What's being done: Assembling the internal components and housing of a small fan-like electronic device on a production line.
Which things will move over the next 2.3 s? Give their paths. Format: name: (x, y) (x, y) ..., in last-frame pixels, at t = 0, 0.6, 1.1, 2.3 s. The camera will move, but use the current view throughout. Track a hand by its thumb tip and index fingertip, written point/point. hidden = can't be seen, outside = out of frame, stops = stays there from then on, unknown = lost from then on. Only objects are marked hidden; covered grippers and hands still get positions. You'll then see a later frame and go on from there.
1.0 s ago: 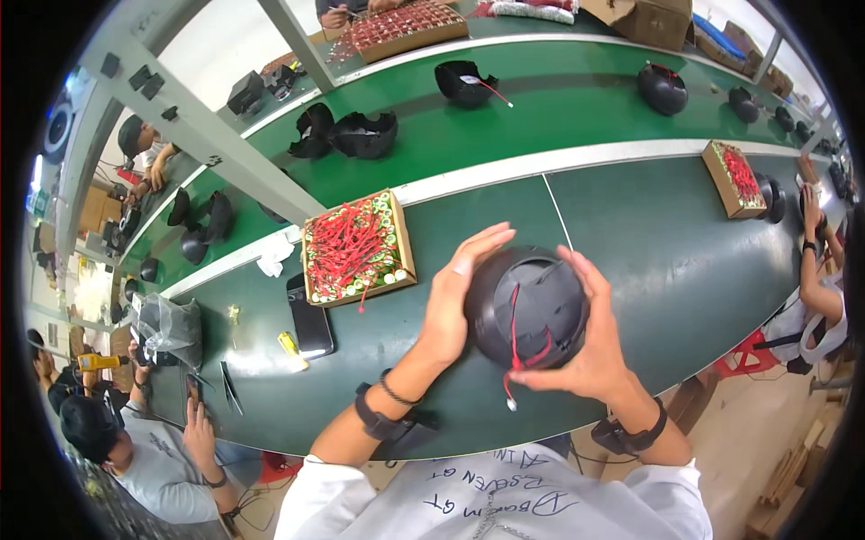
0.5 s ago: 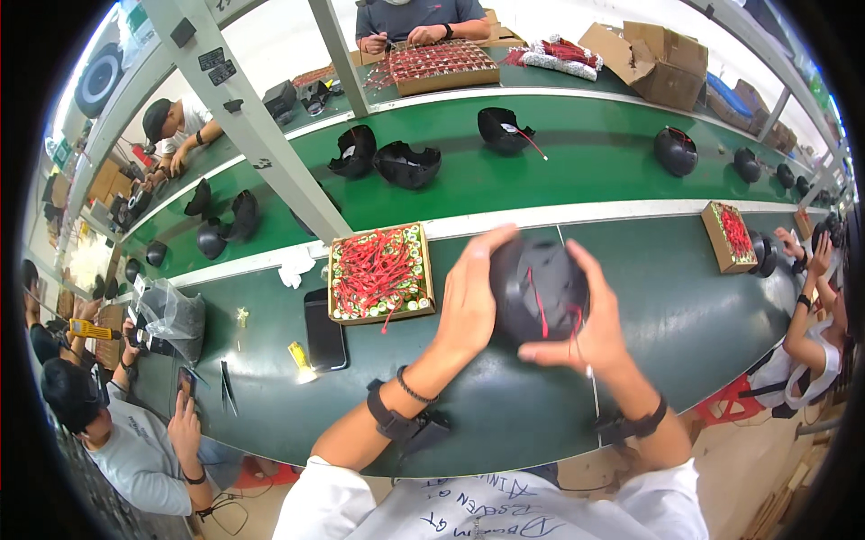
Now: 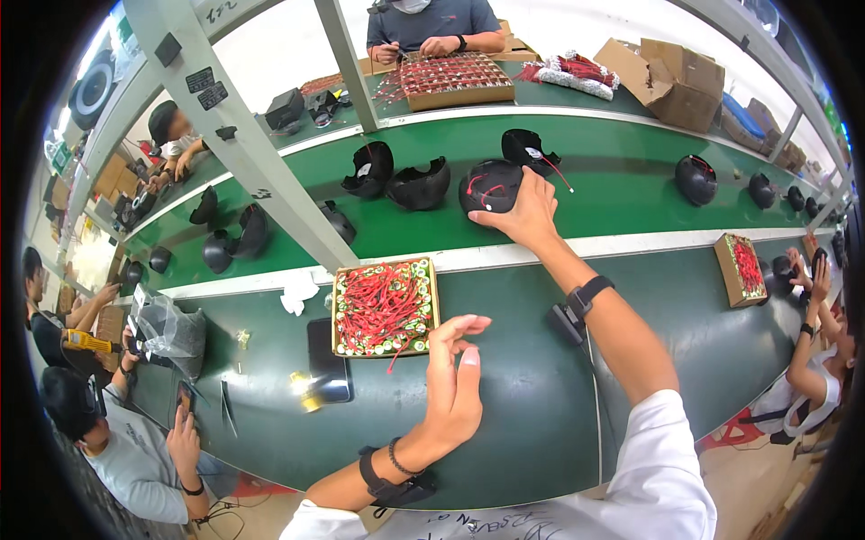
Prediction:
black half shell with speaker and wire: (527, 151) (553, 146) (445, 415) (449, 422)
left hand: (468, 353)/(467, 316) (468, 378)/(463, 350) (507, 403)/(458, 324) (492, 415)/(456, 353)
right hand: (471, 220)/(525, 167) (569, 177)/(578, 165) (567, 394)/(565, 371) (491, 367)/(496, 351)

